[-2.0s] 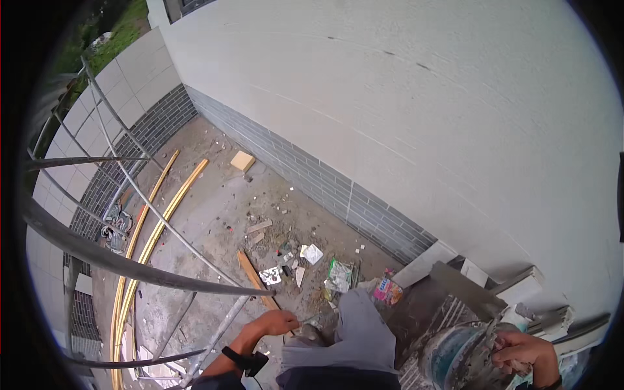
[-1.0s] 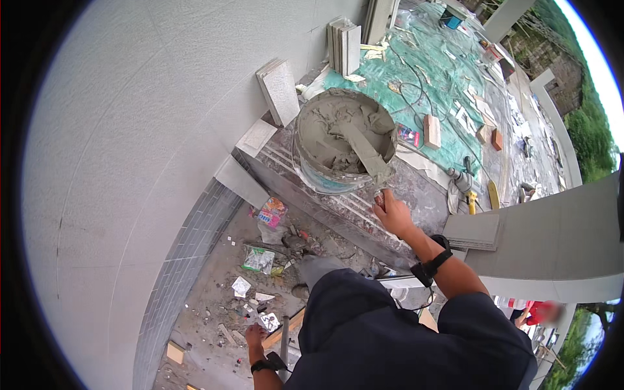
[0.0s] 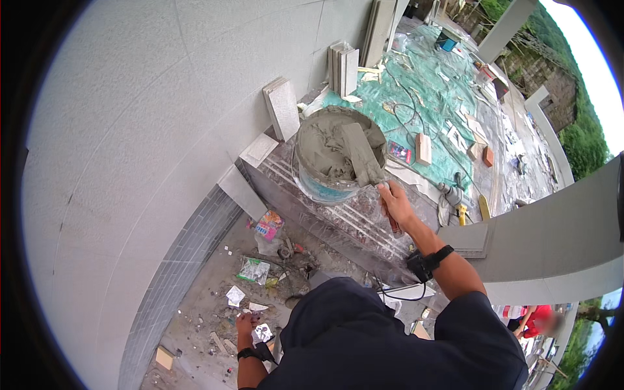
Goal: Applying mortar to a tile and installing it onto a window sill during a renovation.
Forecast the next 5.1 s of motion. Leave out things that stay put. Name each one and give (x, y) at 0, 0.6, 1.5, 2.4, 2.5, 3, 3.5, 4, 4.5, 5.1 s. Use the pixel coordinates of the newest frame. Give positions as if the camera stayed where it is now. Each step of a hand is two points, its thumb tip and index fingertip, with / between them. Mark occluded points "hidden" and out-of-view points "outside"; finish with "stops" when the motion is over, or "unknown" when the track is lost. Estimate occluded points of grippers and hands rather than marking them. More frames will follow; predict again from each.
red-handled trowel: (372, 175) (401, 225) hidden hidden hidden hidden hidden hidden hidden hidden
left hand: (251, 314)/(251, 315) (253, 315)/(253, 316) (196, 325)/(197, 326) (185, 339)/(188, 337) (184, 337)/(187, 336) (184, 332)/(186, 329) (182, 342)/(185, 341) stops
right hand: (380, 187)/(382, 195) (414, 235)/(418, 243) (351, 248)/(361, 234) unknown

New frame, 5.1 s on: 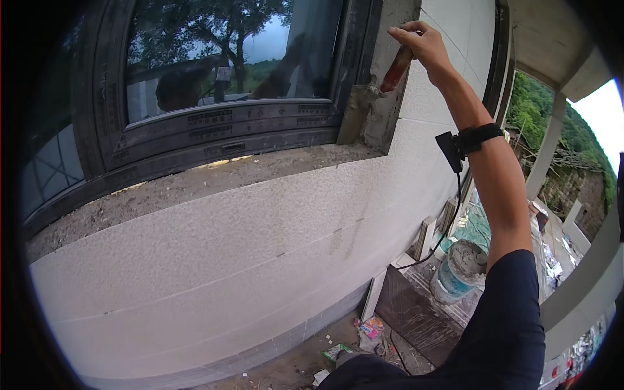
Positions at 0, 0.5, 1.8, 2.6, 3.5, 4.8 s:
red-handled trowel: (369, 94) (343, 86) (340, 109) (337, 107) (356, 86) (347, 73)
right hand: (389, 36)/(402, 32) (342, 21)/(346, 15) (301, 49)/(301, 47) (294, 64)/(293, 61) (344, 26)/(348, 27) (346, 4)/(348, 7)

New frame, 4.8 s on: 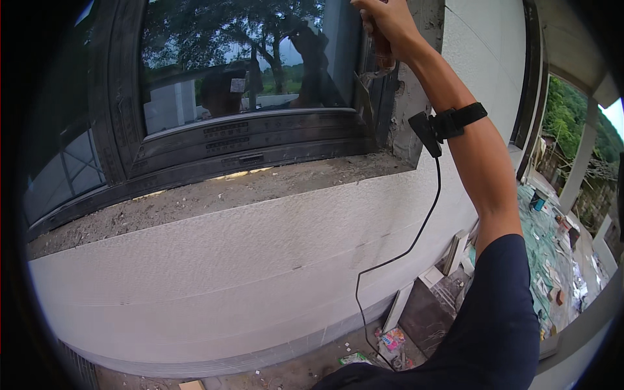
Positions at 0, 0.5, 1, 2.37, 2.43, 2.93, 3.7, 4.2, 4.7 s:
red-handled trowel: (369, 80) (390, 103) (364, 100) hidden hidden hidden hidden (326, 140) (91, 180)
right hand: (360, 4)/(363, 8) (384, 43)/(403, 38) (371, 14)/(387, 23) unknown

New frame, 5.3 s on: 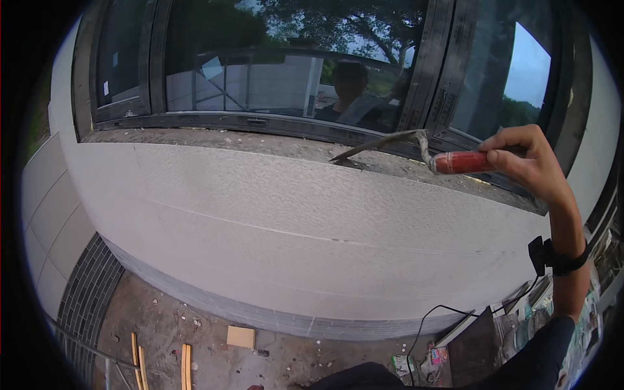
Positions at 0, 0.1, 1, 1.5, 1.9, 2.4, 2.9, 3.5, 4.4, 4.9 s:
red-handled trowel: (414, 139) (406, 141) (395, 136) (272, 121) (185, 94) (168, 99) (162, 113) (165, 93) (239, 233) (164, 184)
left hand: (264, 383)/(265, 384) (264, 382)/(263, 381) outside outside outside outside outside outside outside outside
right hand: (490, 153)/(485, 153) (482, 156)/(477, 155) (460, 154)/(456, 153) (335, 120)/(335, 121) (231, 77)/(237, 82) (198, 87)/(203, 87) (193, 100)/(202, 99) (197, 81)/(204, 81) (314, 246)/(306, 251) (185, 229)/(185, 219)

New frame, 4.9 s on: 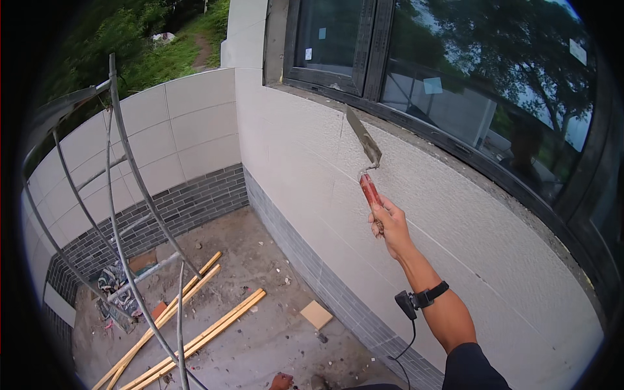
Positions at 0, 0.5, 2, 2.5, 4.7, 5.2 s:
red-handled trowel: (371, 161) (322, 214) outside hidden hidden hidden
left hand: (295, 377)/(292, 378) outside (376, 372)/(375, 371) (383, 361)/(381, 360) unknown
right hand: (375, 205)/(372, 197) (332, 231)/(330, 229) outside unknown

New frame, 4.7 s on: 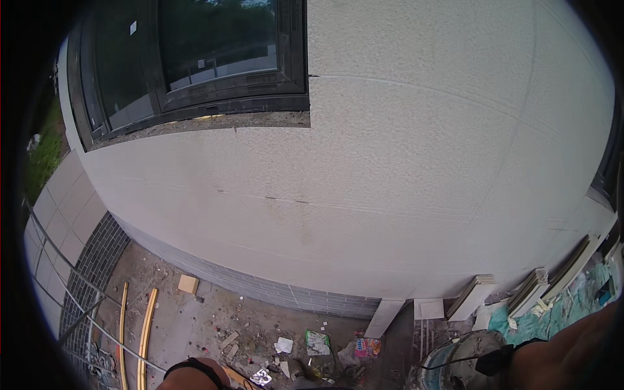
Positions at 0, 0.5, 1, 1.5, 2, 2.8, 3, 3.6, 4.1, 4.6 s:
long white textured tile: (384, 318) (384, 318) (384, 318) (384, 318) (384, 318) (383, 314) (384, 314) (351, 325) (237, 244) (158, 151)
right hand: (564, 335)/(601, 300) (566, 340)/(601, 305) (563, 351)/(601, 307) (319, 336)/(309, 349) (326, 352)/(324, 364) (385, 319)/(391, 303) (385, 320)/(390, 305) (353, 319)/(359, 317) (345, 202)/(350, 190) (283, 120)/(300, 106)

